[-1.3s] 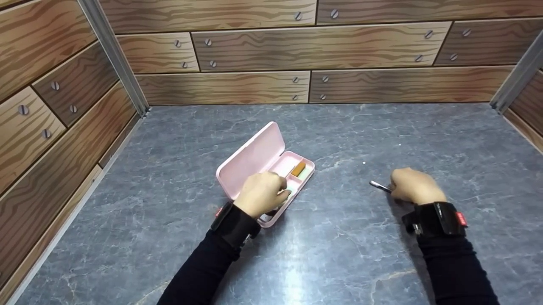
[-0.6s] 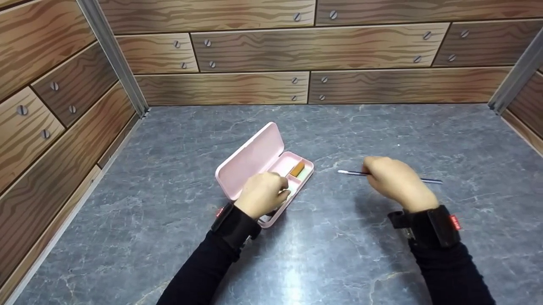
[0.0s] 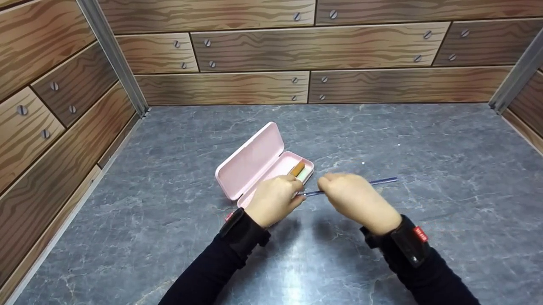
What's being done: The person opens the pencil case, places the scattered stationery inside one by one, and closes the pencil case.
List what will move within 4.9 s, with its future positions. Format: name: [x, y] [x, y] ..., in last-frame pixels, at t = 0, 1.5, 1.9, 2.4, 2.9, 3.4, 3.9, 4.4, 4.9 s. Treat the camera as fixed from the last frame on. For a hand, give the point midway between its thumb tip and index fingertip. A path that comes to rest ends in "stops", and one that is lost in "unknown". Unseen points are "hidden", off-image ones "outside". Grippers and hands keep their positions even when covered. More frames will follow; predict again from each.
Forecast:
dark blue pencil: [346, 187] [305, 185] [306, 189] [287, 184] [276, 170] [276, 179] [274, 185] stops
left hand: [310, 199] [293, 194] [296, 199] [290, 192] [272, 186] [273, 190] [273, 195] stops
right hand: [336, 192] [338, 185] [337, 186] [320, 181] [301, 212] [289, 228] stops

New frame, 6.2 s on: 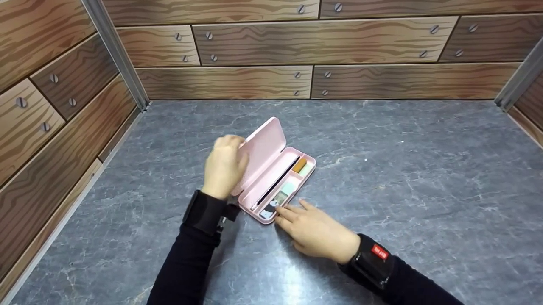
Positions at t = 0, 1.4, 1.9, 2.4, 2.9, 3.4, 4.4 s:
pink pencil case: [270, 172] [293, 179] [304, 185] stops
left hand: [256, 153] [282, 172] [293, 177] [297, 192] [295, 198] stops
right hand: [291, 231] [332, 173] [336, 174] [339, 190] [337, 195] [333, 191] [331, 190]

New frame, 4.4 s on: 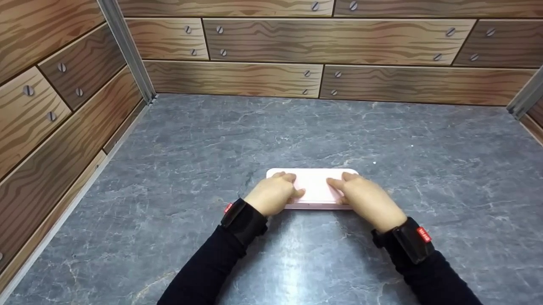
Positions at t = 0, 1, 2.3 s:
pink pencil case: [313, 187] [313, 188] [315, 172]
left hand: [306, 198] [309, 196] [302, 188]

